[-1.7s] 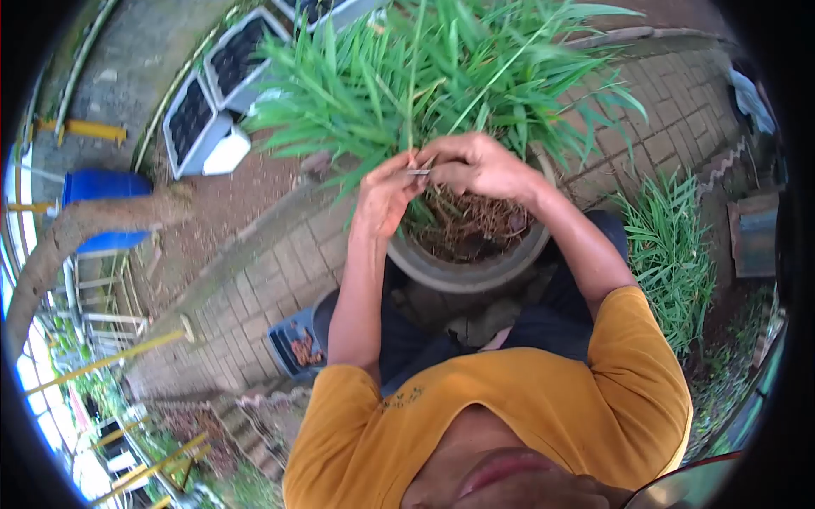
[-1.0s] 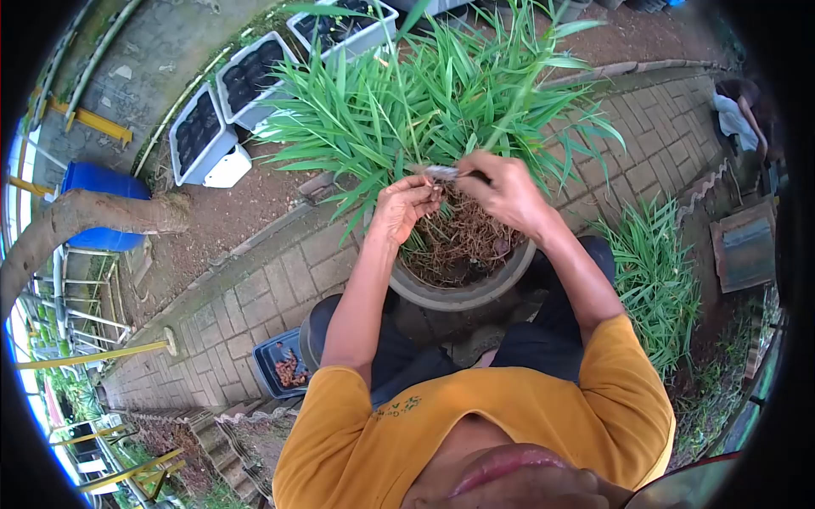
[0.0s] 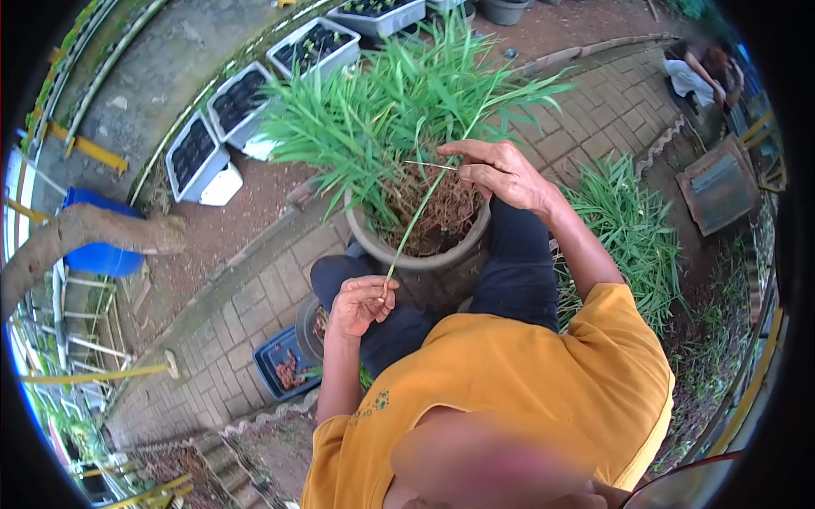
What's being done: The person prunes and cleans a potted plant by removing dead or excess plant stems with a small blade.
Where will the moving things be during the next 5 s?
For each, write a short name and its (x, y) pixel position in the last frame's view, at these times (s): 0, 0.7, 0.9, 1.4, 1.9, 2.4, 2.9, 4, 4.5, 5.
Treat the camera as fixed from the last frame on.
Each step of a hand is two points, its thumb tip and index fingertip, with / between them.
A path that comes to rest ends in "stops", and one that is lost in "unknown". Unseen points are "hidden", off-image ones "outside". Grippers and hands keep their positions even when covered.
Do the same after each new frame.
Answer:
small knife with dark handle: (439, 165) hidden hidden hidden hidden hidden hidden hidden hidden (401, 114)
green shoot with pink base: (429, 197) (449, 268) (396, 306) (333, 348) hidden hidden hidden hidden hidden hidden
left hand: (378, 290)/(393, 284) (442, 307)/(449, 305) (380, 329)/(385, 323) (314, 340)/(312, 338) (318, 347)/(317, 346) (329, 330)/(330, 332) (354, 334)/(345, 326) (354, 315)/(348, 309) (337, 200)/(336, 191) (397, 172)/(404, 158)
right hand: (472, 174)/(447, 152) (516, 158)/(518, 153) (599, 152)/(610, 155) (626, 222)/(632, 220) (618, 271)/(625, 273) (605, 261)/(609, 270) (606, 241)/(607, 248) (492, 155)/(494, 151) (418, 205)/(424, 205) (401, 130)/(400, 135)

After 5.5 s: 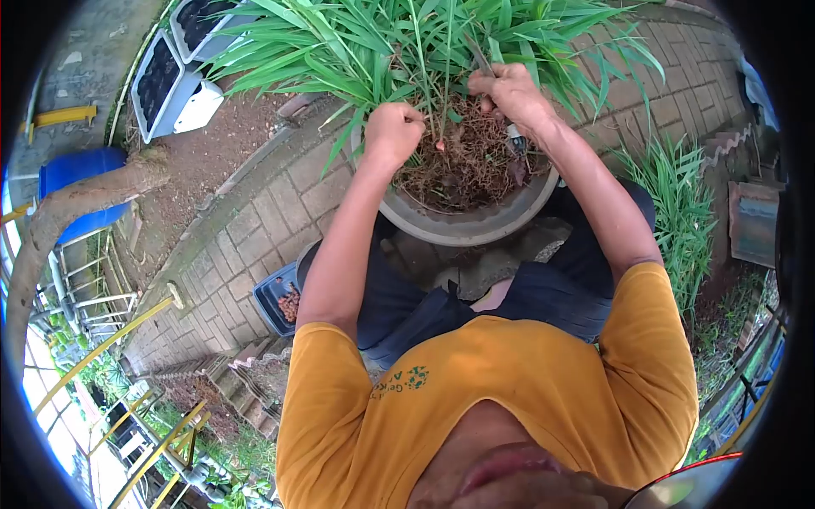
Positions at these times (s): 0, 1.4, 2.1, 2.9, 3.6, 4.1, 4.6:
small knife with dark handle: (488, 74) hidden (518, 84) (515, 63) (464, 157) (474, 70) (478, 80)
ginger rhizome clump with roots: (456, 137) (435, 111) (472, 107) (487, 107) (443, 111) stops
small ginger piece: hidden hidden hidden hidden hidden (447, 103) (466, 84)
left hand: (425, 126)/(416, 123) (408, 97)/(408, 74) (459, 89)/(463, 75) (462, 78)/(470, 85) (396, 97)/(382, 91) (448, 109)/(450, 92) (472, 98)/(476, 84)
right hand: (471, 83)/(471, 85) (499, 110)/(518, 102) (488, 78)/(485, 81) (497, 74)/(487, 72) (474, 163)/(472, 156) (454, 90)/(456, 98) (492, 87)/(487, 62)

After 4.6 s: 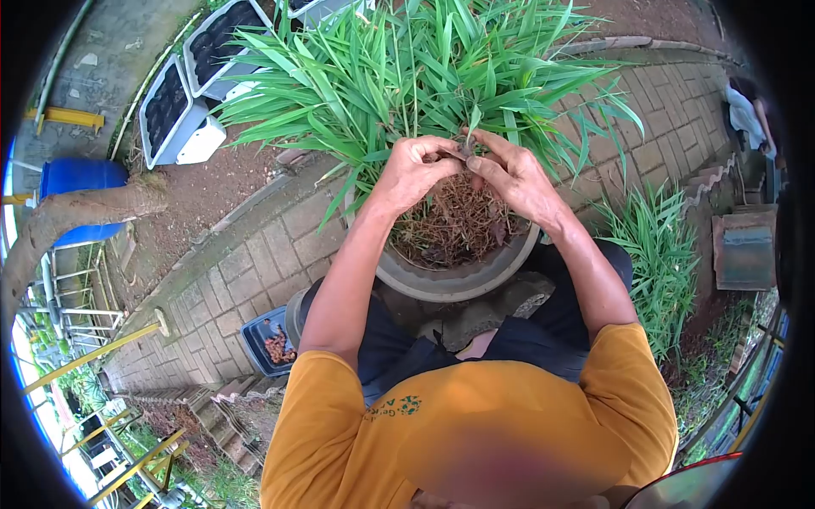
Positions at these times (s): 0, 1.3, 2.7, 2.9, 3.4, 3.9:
left hand: (457, 169)/(461, 155) (453, 173)/(450, 162) (458, 176)/(455, 149) (453, 176)/(450, 153) (309, 252)/(306, 239) (234, 358)/(224, 350)
right hand: (475, 161)/(473, 134) (464, 159)/(464, 153) (467, 155)/(461, 136) (466, 162)/(461, 146) (456, 202)/(469, 210) (457, 243)/(473, 245)

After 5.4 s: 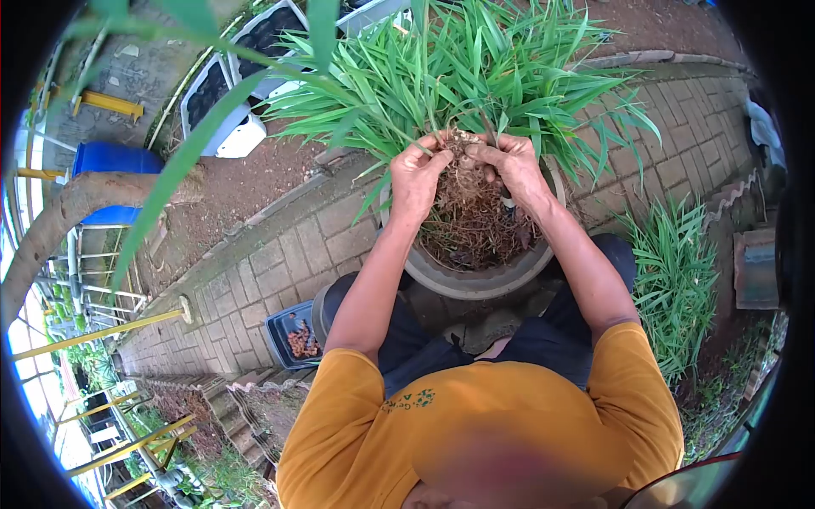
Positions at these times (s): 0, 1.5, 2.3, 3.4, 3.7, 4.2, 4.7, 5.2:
small knife with dark handle: (498, 165) (538, 150) (502, 147) (466, 164) (481, 188) (478, 144) (522, 145) (498, 146)
ginger rhizome clump with roots: (461, 158) (505, 147) (433, 140) (450, 121) (446, 124) (464, 137) (463, 130) (467, 146)
left hand: (451, 153)/(449, 134) (486, 178)/(477, 164) (421, 142)/(430, 133) (448, 132)/(445, 110) (440, 132)/(443, 106) (462, 145)/(462, 126) (429, 136)/(428, 122) (469, 142)/(466, 142)
right hand: (473, 148)/(467, 144) (512, 143)/(514, 141) (498, 138)/(490, 126) (470, 149)/(470, 125) (469, 154)/(462, 134) (485, 143)/(476, 148) (506, 132)/(504, 132) (479, 153)/(482, 149)

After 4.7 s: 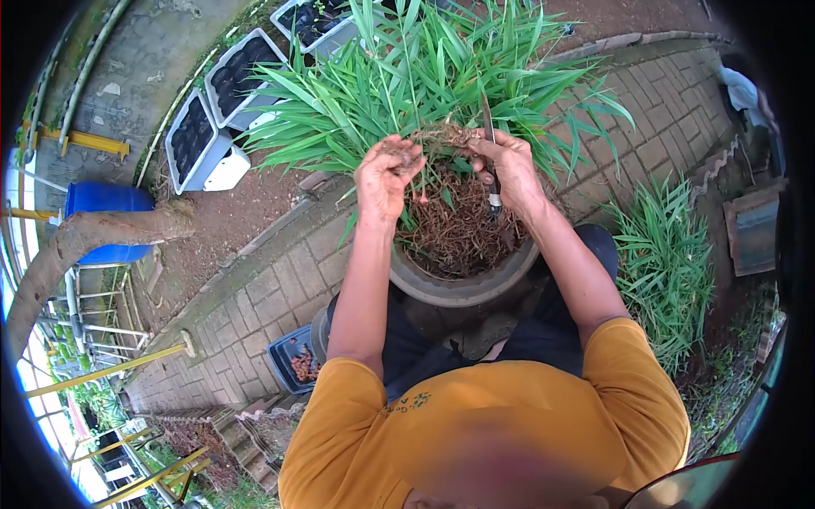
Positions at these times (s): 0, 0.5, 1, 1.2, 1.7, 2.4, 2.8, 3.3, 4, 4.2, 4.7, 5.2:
small knife with dark handle: (490, 150) (466, 155) (439, 160) (438, 158) (439, 159) (447, 157) (463, 165) (455, 166) (446, 154) stops
ginger rhizome clump with roots: (433, 143) (437, 158) (429, 163) (429, 163) (433, 166) (435, 161) (439, 163) (426, 162) (431, 161) (430, 159) (427, 154) (423, 159)
left hand: (399, 153)/(398, 139) (439, 154)/(436, 155) (427, 151)/(433, 146) (422, 152)/(431, 148) (428, 157)/(430, 152) (433, 152)/(437, 145) (444, 157)/(444, 148) (432, 161)/(433, 149) (435, 157)/(437, 147) (431, 155)/(432, 145) (430, 153)/(426, 133) (437, 161)/(435, 140)
right hand: (473, 139)/(471, 140) (449, 163)/(452, 159) (452, 170)/(450, 128) (454, 167)/(448, 126) (453, 167)/(446, 147) (462, 162)/(451, 140) (459, 154)/(450, 148) (467, 158)/(457, 147) (457, 158)/(445, 147) (455, 162)/(445, 142) (453, 168)/(451, 143) (450, 170)/(442, 153)

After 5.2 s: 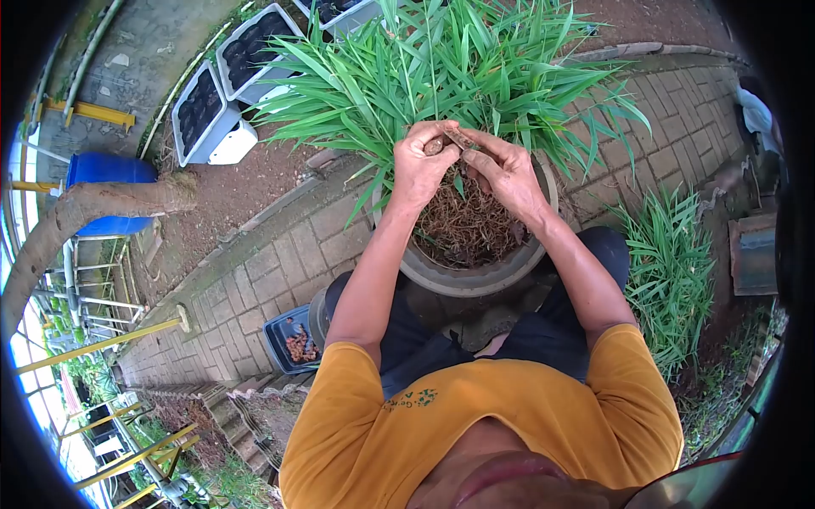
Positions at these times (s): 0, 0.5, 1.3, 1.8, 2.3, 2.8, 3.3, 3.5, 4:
small knife with dark handle: (461, 144) (484, 164) (473, 148) (501, 155) (470, 155) (456, 150) (448, 155) (467, 141) (444, 157)
ginger rhizome clump with roots: (442, 143) (449, 139) (460, 139) (454, 136) (455, 155) (444, 146) (438, 155) stops
left hand: (456, 146)/(456, 125) (452, 142)/(448, 122) (457, 142)/(451, 123) (456, 138)/(454, 119) (458, 154)/(459, 137) (442, 143)/(443, 124) (442, 154)/(441, 142) (435, 155)/(438, 144) (442, 160)/(443, 153)
right hand: (469, 157)/(462, 139) (482, 139)/(465, 130) (476, 155)/(468, 134) (496, 138)/(483, 131) (480, 159)/(469, 141) (468, 161)/(462, 137) (457, 164)/(452, 150) (469, 147)/(458, 146) (453, 164)/(450, 143)

